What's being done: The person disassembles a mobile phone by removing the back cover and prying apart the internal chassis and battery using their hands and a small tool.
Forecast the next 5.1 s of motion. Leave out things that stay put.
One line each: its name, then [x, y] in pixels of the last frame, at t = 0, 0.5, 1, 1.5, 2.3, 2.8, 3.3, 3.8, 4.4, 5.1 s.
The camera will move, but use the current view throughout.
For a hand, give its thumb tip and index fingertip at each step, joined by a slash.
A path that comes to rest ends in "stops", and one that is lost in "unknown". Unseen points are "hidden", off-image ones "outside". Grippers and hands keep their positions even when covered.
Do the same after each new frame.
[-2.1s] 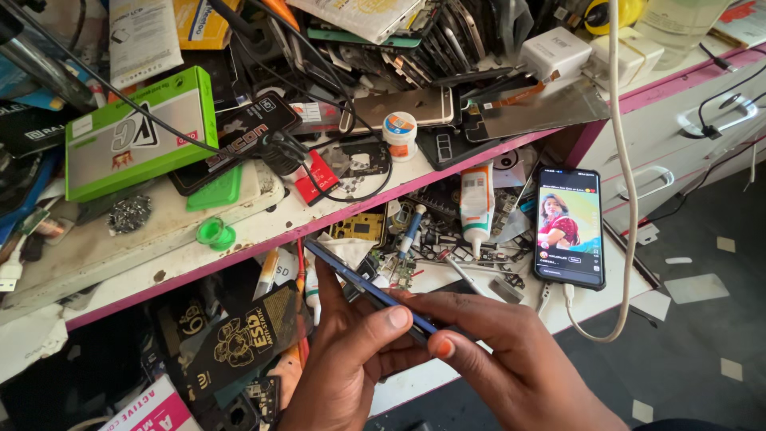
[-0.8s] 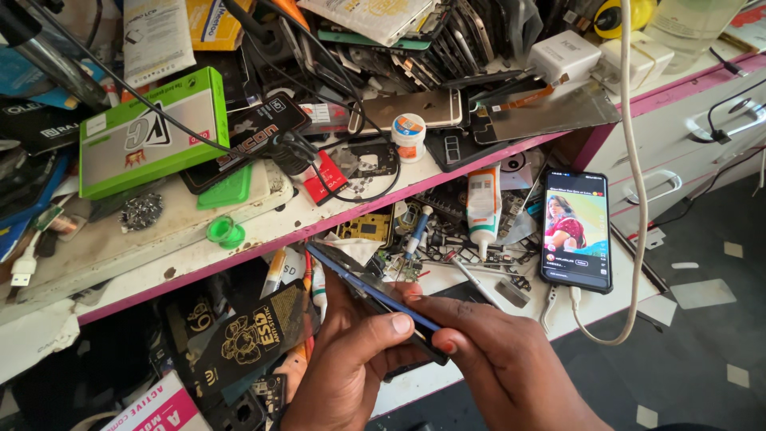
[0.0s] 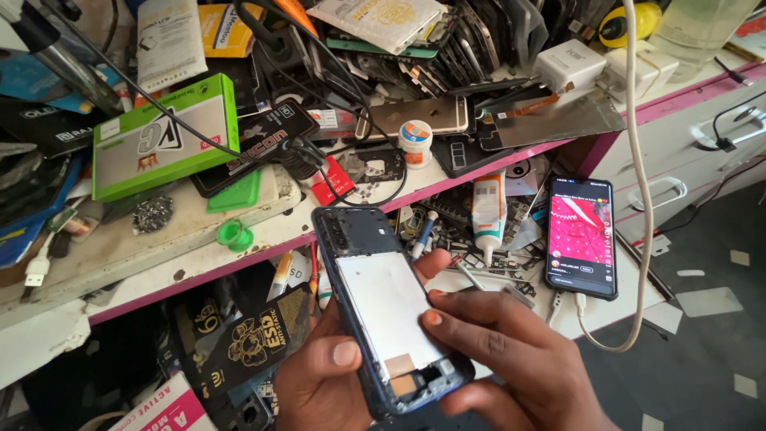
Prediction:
blue smartphone with back cover removed: [385, 309] [406, 302] [413, 292] [406, 298] [396, 333] [401, 335] [400, 332] [401, 331] [403, 333] [406, 335]
small flat metal pry tool: [518, 296] [518, 296] [518, 296] [518, 296] [518, 296] hidden hidden hidden [516, 303] [511, 310]
black camera lens cover: [336, 232] [380, 216] [390, 212] [380, 225] [355, 278] [361, 281] [361, 279] [363, 278] stops
left hand: [342, 352]/[398, 250] [335, 344]/[423, 259] [352, 327]/[419, 267] [348, 308]/[419, 253] [379, 293]/[408, 278] [385, 296]/[417, 281] [376, 292]/[418, 280] [377, 290]/[417, 277] stops
right hand: [449, 406]/[431, 318] [451, 378]/[437, 340] [461, 349]/[455, 313] [435, 390]/[442, 333] [518, 303]/[515, 280] [502, 293]/[497, 268] [508, 308]/[511, 293] [513, 317]/[505, 302] [514, 309]/[525, 296] [516, 313]/[515, 300]

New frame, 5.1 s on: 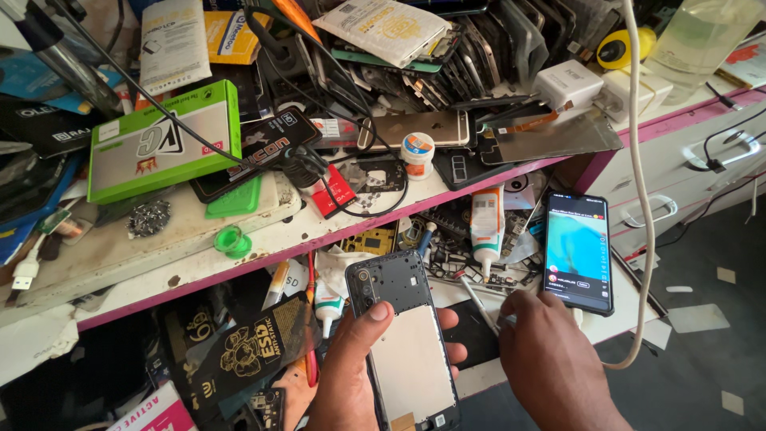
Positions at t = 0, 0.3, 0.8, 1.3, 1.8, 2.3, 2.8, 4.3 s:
blue smartphone with back cover removed: [402, 345] [402, 344] [400, 343] [398, 346] [421, 363] [429, 366] [431, 369] [438, 370]
small flat metal pry tool: [507, 321] [509, 325] hidden hidden hidden [445, 322] [435, 334] [439, 334]
black camera lens cover: [366, 287] [366, 287] [364, 286] [360, 288] [396, 305] [405, 312] [408, 313] [418, 325]
left hand: [380, 297]/[411, 286] [382, 298]/[412, 288] [379, 299]/[416, 287] [378, 296]/[416, 290] [380, 297]/[427, 300] [382, 304]/[425, 300] [383, 305]/[413, 290] [397, 316]/[422, 311]
right hand: [510, 325]/[509, 311] [509, 323]/[520, 320] [528, 370]/[523, 357] [536, 372]/[529, 355] [459, 338]/[481, 329] [457, 338]/[459, 313] [444, 345]/[448, 329] [450, 345]/[446, 338]

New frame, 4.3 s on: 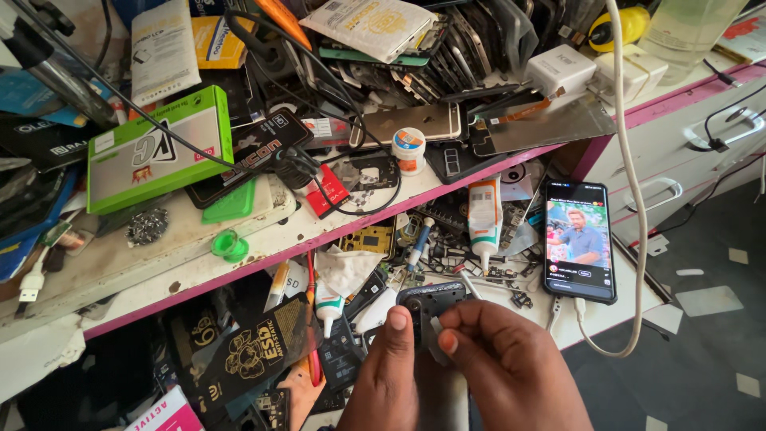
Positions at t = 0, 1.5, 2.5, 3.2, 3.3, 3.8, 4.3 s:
blue smartphone with back cover removed: [436, 365] [446, 361] [448, 368] [470, 375] [470, 375] [380, 336] [365, 343]
black camera lens cover: [415, 321] [419, 316] [434, 321] [457, 349] [459, 357] [491, 294] [488, 322]
left hand: [393, 313]/[420, 307] [431, 358]/[427, 311] [441, 361]/[448, 320] [459, 378]/[475, 336] [464, 386]/[480, 344] [357, 309]/[374, 272] [339, 301]/[362, 284]
right hand: [446, 339]/[442, 333] [456, 335]/[455, 316] [463, 333]/[458, 294] [468, 341]/[467, 318] [469, 331]/[478, 319] [517, 289]/[512, 294] [457, 315]/[464, 312]

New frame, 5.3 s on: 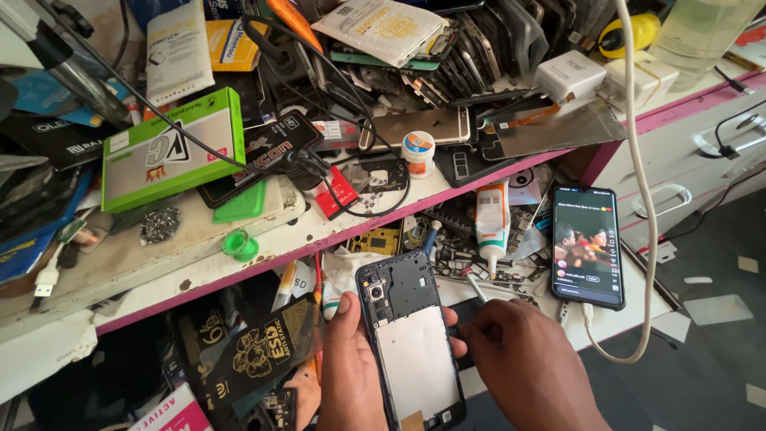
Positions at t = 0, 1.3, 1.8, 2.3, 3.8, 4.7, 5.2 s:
blue smartphone with back cover removed: [410, 345] [374, 331] [375, 326] [371, 323] [389, 295] [443, 321] [446, 323]
left hand: [344, 295]/[419, 287] [303, 287]/[385, 285] [301, 293]/[386, 295] [297, 294]/[385, 295] [403, 335]/[392, 271] [480, 366]/[416, 266] [494, 371]/[437, 278]
right hand: [471, 331]/[477, 328] [435, 391]/[433, 315] [408, 424]/[400, 337] [410, 407]/[393, 343] [453, 355]/[432, 307] [476, 325]/[477, 290] [478, 327]/[484, 282]

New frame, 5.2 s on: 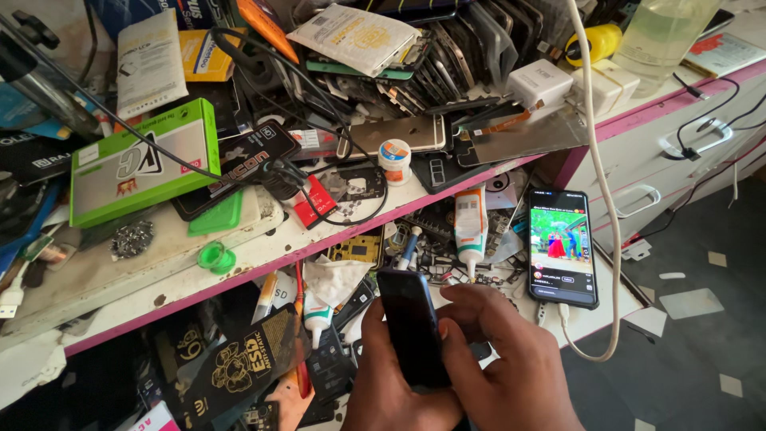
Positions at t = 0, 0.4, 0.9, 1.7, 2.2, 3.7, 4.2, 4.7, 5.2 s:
blue smartphone with back cover removed: [414, 332] [423, 341] [432, 347] [385, 340] [399, 359] [383, 390] [391, 403] stops
small flat metal pry tool: [492, 300] [492, 300] [492, 300] [492, 300] [493, 310] [408, 357] [408, 357] [400, 349] [402, 338]
left hand: [461, 378]/[406, 286] [465, 361]/[403, 296] [450, 358]/[418, 304] [400, 378]/[369, 285] [354, 330]/[369, 286] [330, 344]/[350, 341] [341, 358]/[352, 351] [329, 321]/[350, 326] [334, 321]/[360, 350]
right hand: [446, 334]/[451, 288] [459, 328]/[453, 265] [466, 328]/[452, 261] [501, 324]/[495, 310] [484, 312]/[496, 300] [407, 367]/[418, 365] [418, 376]/[425, 375] [412, 364]/[420, 345] [416, 361]/[413, 337]

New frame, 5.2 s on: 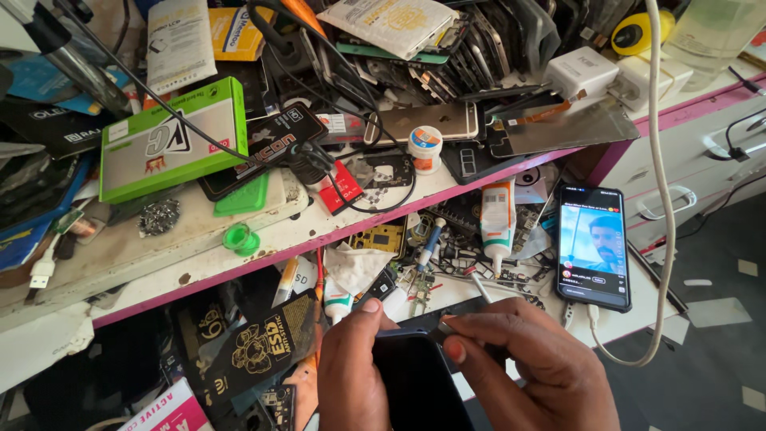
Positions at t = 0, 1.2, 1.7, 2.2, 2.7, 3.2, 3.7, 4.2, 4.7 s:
blue smartphone with back cover removed: [421, 388] [416, 379] [388, 364] [391, 321] [355, 344] [342, 332] [341, 328] [345, 325] [337, 320]
small flat metal pry tool: [444, 327] [523, 294] stops
left hand: [365, 305]/[390, 336] [372, 298]/[392, 291] [294, 289]/[334, 304] [329, 287]/[339, 268] [243, 315]/[306, 244] [254, 307]/[348, 251] [262, 310]/[369, 270] [248, 316]/[327, 245] [235, 322]/[332, 253]
right hand: [452, 351]/[450, 327] [523, 314]/[532, 310] outside/[421, 385] [436, 399]/[415, 337] [409, 366]/[407, 339] [388, 429]/[370, 354] [403, 420]/[385, 344] [383, 411]/[421, 314] [378, 410]/[429, 313]

